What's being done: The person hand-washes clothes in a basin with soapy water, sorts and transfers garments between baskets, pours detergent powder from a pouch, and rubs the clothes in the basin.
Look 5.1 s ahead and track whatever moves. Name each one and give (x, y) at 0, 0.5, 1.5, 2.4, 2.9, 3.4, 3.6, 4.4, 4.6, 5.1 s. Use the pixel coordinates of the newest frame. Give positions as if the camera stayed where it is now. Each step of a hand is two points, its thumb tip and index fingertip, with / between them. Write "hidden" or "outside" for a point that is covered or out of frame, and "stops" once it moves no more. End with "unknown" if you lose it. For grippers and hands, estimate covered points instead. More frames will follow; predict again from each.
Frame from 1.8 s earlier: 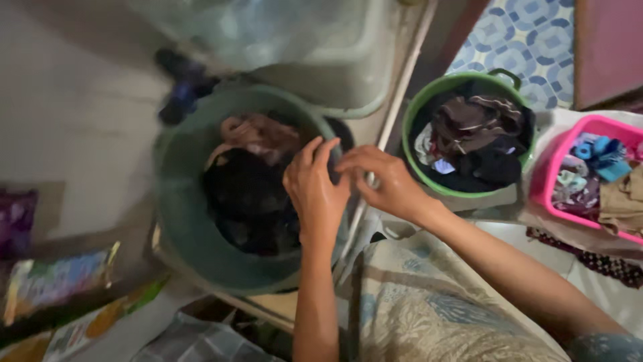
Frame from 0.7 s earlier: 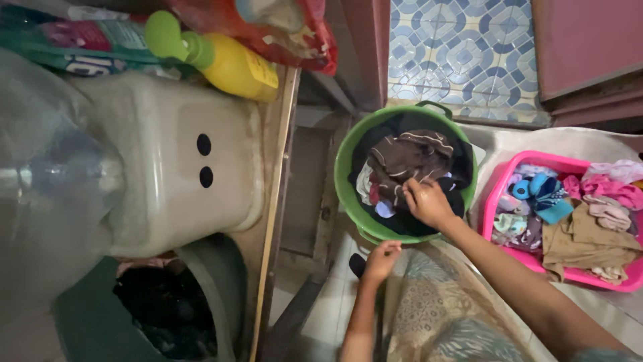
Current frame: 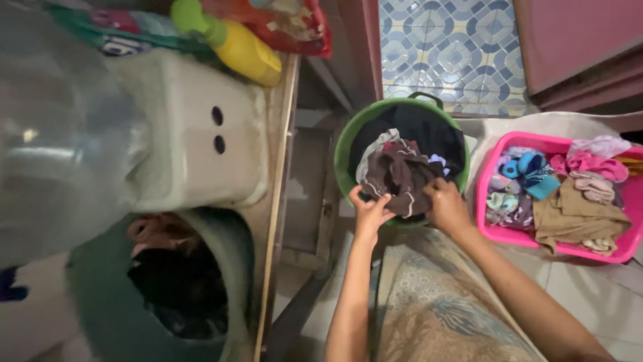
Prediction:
brown shorts with white piping: (400, 181) (375, 235) (346, 227) (142, 307) (171, 263) (166, 263) (165, 262) (161, 255) stops
black garment: (426, 182) (426, 182) (426, 182) (426, 182) (426, 182) (426, 182) (426, 182) (426, 182) (426, 182) (410, 186)
left hand: (384, 196)/(369, 187) (335, 216)/(325, 207) (264, 231)/(290, 230) (61, 302)/(59, 292) (143, 267)/(134, 260) (115, 266)/(110, 262) (88, 257)/(85, 253) (174, 238)/(178, 232) (244, 228)/(245, 221) (359, 225)/(356, 215)
right hand: (429, 209)/(422, 186) (403, 217)/(405, 203) (400, 181)/(394, 182) (160, 251)/(165, 223) (178, 274)/(169, 263) (181, 239)/(180, 233) (179, 211)/(184, 204) (188, 252)/(180, 243) (260, 231)/(259, 223) (420, 190)/(420, 183)

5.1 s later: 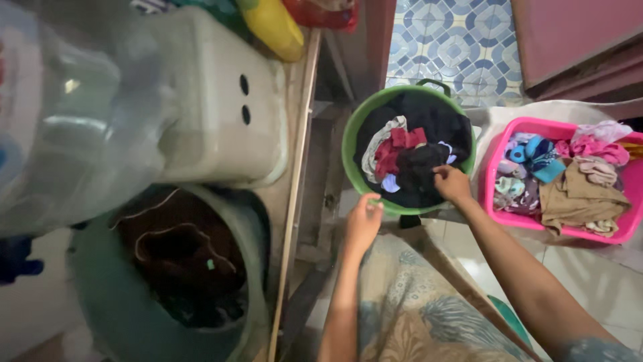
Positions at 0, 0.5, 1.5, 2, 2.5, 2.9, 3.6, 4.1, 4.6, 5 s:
black garment: (422, 171) (422, 167) (368, 201) (389, 213) (400, 202) (406, 187) (329, 228) (238, 291) (161, 307) (206, 292)
left hand: (381, 205)/(377, 196) (376, 224)/(375, 217) (372, 217)/(369, 200) (338, 208)/(331, 202) (339, 224)/(334, 203) (347, 218)/(345, 210) (235, 281)/(250, 259) (166, 326)/(164, 310) outside/(101, 354) (202, 326)/(185, 317)
right hand: (435, 173)/(434, 167) (431, 154)/(433, 148) (384, 215)/(382, 183) (405, 178)/(399, 171) (456, 170)/(439, 166) (463, 140)/(445, 145) (399, 147)/(382, 151) (267, 237)/(261, 238) (144, 231)/(153, 234) (188, 252)/(170, 220)

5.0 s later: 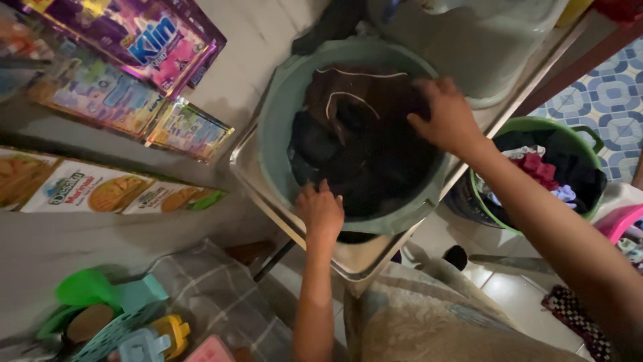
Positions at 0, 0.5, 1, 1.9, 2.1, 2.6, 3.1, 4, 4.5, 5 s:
black garment: (382, 166) (370, 172) (349, 176) stops
red garment: (537, 169) (537, 169) (537, 169) (537, 169) (539, 189) (529, 184) (545, 206) (551, 196) (561, 216) (488, 219)
left hand: (339, 196)/(326, 182) (347, 204)/(334, 205) (506, 160)/(501, 148) (503, 229)/(499, 224) (499, 236)/(493, 233) (491, 220)/(493, 227) (508, 221)/(507, 213) (497, 200)/(501, 181) (524, 193)/(513, 200) (447, 165)/(437, 154)
right hand: (412, 119)/(423, 84) (397, 177)/(405, 173) (485, 174)/(482, 160) (516, 230)/(515, 222) (517, 228)/(516, 219) (531, 206)/(531, 202) (605, 234)/(600, 225) outside/(634, 194) outside (556, 228)/(547, 223)

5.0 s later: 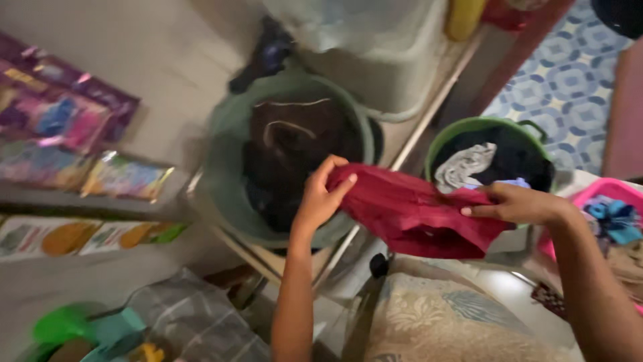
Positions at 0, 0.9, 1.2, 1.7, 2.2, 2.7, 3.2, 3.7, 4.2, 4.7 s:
red garment: (420, 213) (266, 156) (283, 170) (278, 176) (278, 176) (278, 176) (280, 171) (280, 174) (285, 168) (278, 163)
left hand: (352, 175)/(345, 166) (185, 165)/(173, 150) (213, 177)/(183, 157) (299, 164)/(294, 157) (405, 109)/(401, 99) (307, 161)/(253, 153) (309, 167)/(267, 155) (297, 156)/(273, 134) (301, 150)/(288, 133) (305, 158)/(270, 128)
right hand: (467, 213)/(466, 209) (276, 132)/(278, 119) (277, 148)/(274, 116) (310, 162)/(304, 151) (417, 102)/(416, 92) (300, 162)/(292, 108) (310, 154)/(306, 113) (319, 157)/(313, 129) (315, 152)/(312, 119) (317, 153)/(310, 118)

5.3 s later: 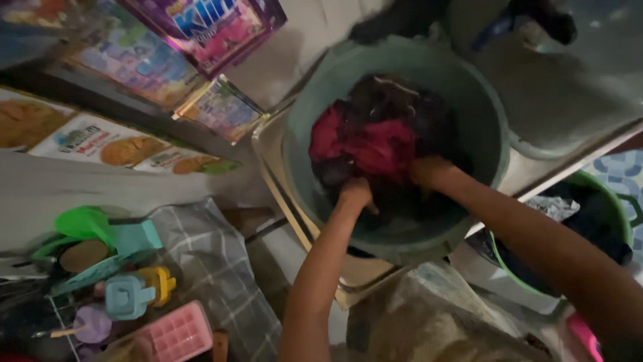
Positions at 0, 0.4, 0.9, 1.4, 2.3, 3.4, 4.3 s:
left hand: (373, 212)/(364, 195) (371, 195)/(368, 191) (373, 177)/(369, 154) (403, 173)/(398, 164) (623, 162)/(630, 167) outside outside
right hand: (424, 198)/(417, 185) (405, 175)/(408, 171) (420, 195)/(413, 190) (420, 182)/(409, 165) outside outside (589, 273)/(604, 268)

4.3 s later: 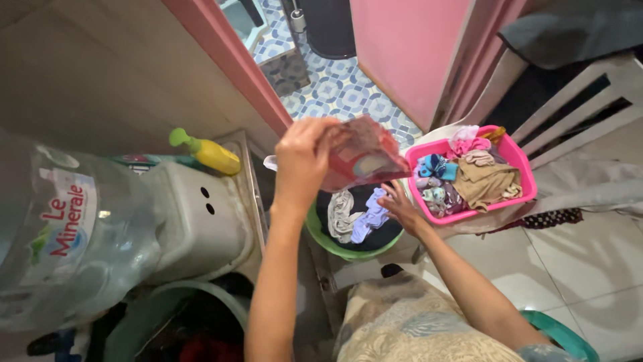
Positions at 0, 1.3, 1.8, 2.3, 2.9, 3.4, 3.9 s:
red detergent pouch: (360, 154) (364, 159) (347, 167) (341, 174) (409, 126) (355, 106) (240, 51)
left hand: (329, 133)/(334, 122) (317, 184)/(325, 177) (345, 192)/(344, 181) (353, 195)/(347, 187) (329, 173)/(338, 166) (295, 164)/(303, 151) (269, 198)/(273, 183)
right hand: (386, 201)/(392, 181) (421, 156)/(427, 146) (411, 160)/(414, 140) (410, 157)/(415, 139) (466, 132)/(469, 127) (392, 142)/(372, 140) (286, 111)/(277, 99)

